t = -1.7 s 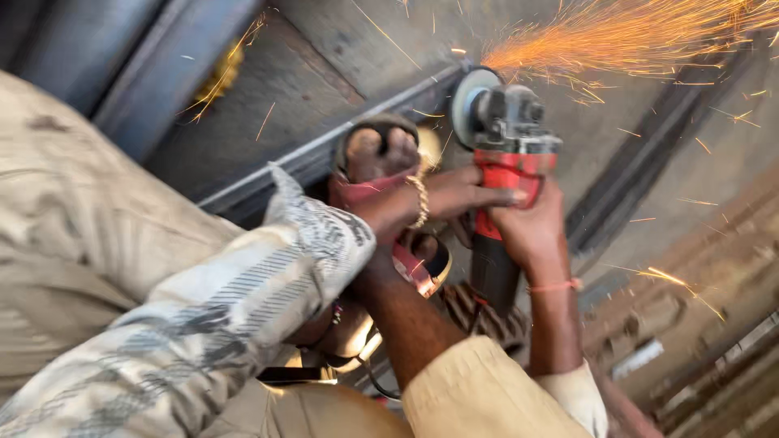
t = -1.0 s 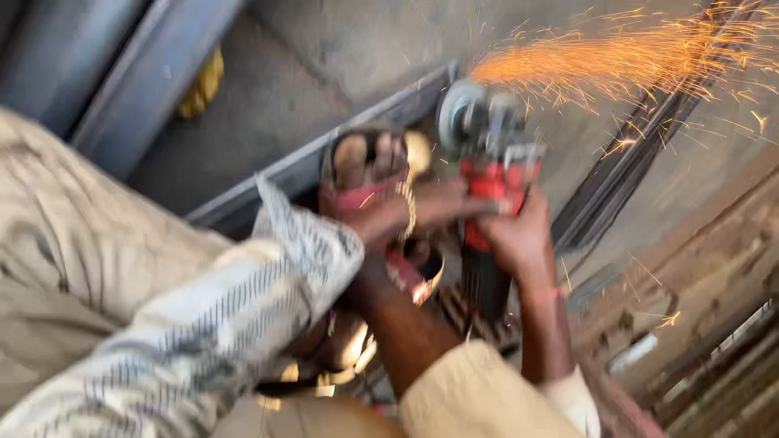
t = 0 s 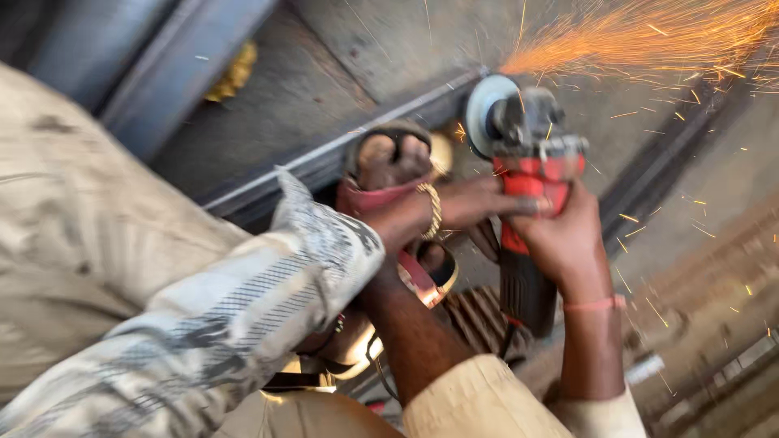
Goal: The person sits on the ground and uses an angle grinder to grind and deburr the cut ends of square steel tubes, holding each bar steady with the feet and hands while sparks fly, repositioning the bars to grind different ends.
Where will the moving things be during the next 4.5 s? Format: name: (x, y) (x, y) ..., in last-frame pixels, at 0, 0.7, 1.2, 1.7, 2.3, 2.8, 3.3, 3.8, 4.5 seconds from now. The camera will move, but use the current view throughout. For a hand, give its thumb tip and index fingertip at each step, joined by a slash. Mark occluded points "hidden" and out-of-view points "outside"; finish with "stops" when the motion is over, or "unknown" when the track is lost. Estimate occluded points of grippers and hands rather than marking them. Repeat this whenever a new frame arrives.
red angle grinder: (534, 189) (566, 179) (576, 178) (580, 185) (564, 184) (562, 194) (561, 190) (521, 212) (481, 196)
left hand: (536, 209)/(543, 206) (579, 195)/(587, 206) (586, 191)/(593, 196) (589, 193)/(600, 203) (580, 203)/(587, 202) (570, 207)/(574, 202) (572, 203)/(579, 204) (532, 229)/(537, 219) (500, 217)/(494, 193)
right hand: (513, 211)/(530, 180) (547, 207)/(554, 178) (549, 209)/(563, 170) (562, 209)/(569, 180) (547, 214)/(545, 181) (537, 219)/(548, 182) (545, 216)/(546, 185) (501, 228)/(510, 192) (459, 202)/(479, 172)

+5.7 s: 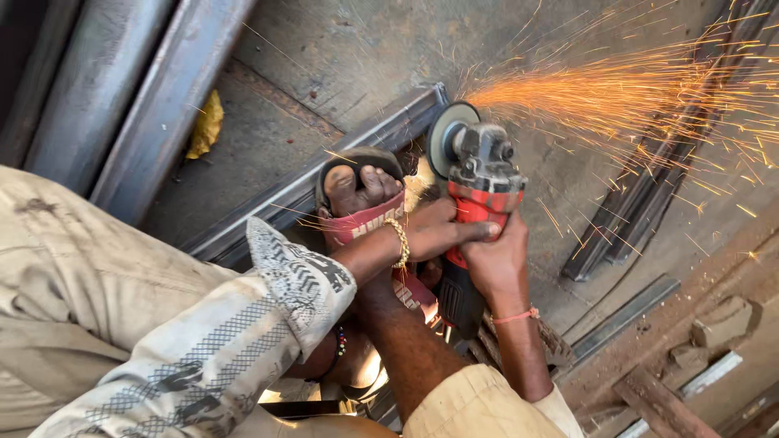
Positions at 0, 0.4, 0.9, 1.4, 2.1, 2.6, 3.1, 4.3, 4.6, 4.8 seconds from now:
red angle grinder: (481, 213) (492, 227) (486, 213) (499, 212) (553, 215) (605, 176) (625, 174) (599, 163) stops
left hand: (496, 232)/(496, 227) (497, 246)/(483, 243) (498, 232)/(491, 227) (501, 220)/(508, 221) (565, 224)/(584, 224) (639, 217)/(566, 191) (658, 219)/(604, 203) (602, 219)/(565, 197) (606, 218)/(572, 198) (601, 223)/(568, 196)
right hand: (465, 224)/(475, 193) (465, 234)/(485, 204) (465, 224)/(478, 191) (479, 230)/(491, 185) (551, 233)/(543, 210) (619, 173)/(585, 183) (643, 172)/(604, 185) (582, 183)/(593, 170) (584, 181)/(592, 168) (585, 178)/(591, 163)

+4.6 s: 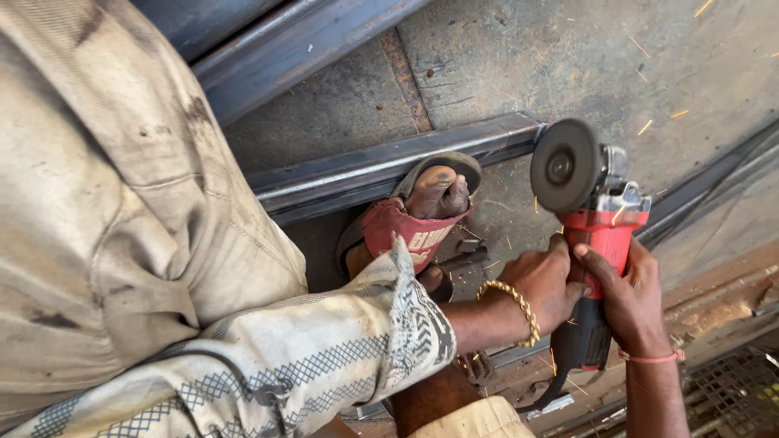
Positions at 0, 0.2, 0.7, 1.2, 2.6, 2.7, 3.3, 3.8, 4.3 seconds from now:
red angle grinder: (598, 241) (595, 237) (594, 235) (597, 234) (578, 234) (571, 238) (547, 236) (522, 246) (509, 240)
square steel tube: (365, 174) (365, 174) (365, 174) (365, 174) (365, 174) (365, 174) (365, 174) (365, 174) (331, 115)
left hand: (585, 286)/(561, 257) (579, 289)/(559, 254) (578, 281)/(562, 247) (580, 280)/(563, 248) (555, 280)/(541, 249) (549, 285)/(535, 254) (523, 282)/(516, 245) (503, 287)/(510, 240) (287, 157)/(323, 58)
right hand: (578, 247)/(584, 237) (580, 246)/(585, 233) (579, 242)/(585, 226) (576, 239)/(583, 228) (558, 242)/(566, 229) (553, 245)/(560, 231) (528, 239)/(535, 228) (504, 244)/(511, 234) (498, 242)/(502, 216)

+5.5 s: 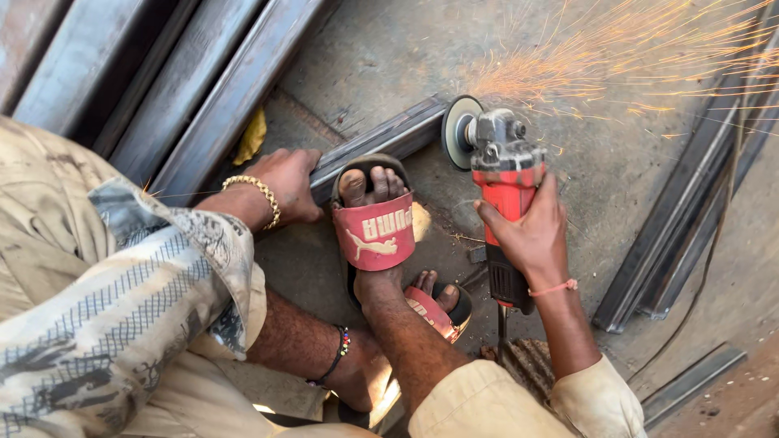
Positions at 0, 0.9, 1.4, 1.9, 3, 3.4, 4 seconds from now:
red angle grinder: (508, 198) (552, 222) (497, 249) (494, 246) (509, 245) (533, 243) (539, 224)
square steel tube: (323, 178) (331, 159) (359, 180) (362, 184) (356, 193) stops
left hand: (314, 212)/(315, 176) (312, 185)/(313, 160) (314, 234)/(319, 192) (325, 231)/(327, 194) stops
right hand: (484, 205)/(530, 175) (530, 229)/(543, 212) (468, 253)/(506, 229) (463, 249)/(516, 236) (481, 252)/(521, 232) (493, 250)/(545, 226) (505, 235)/(561, 215)

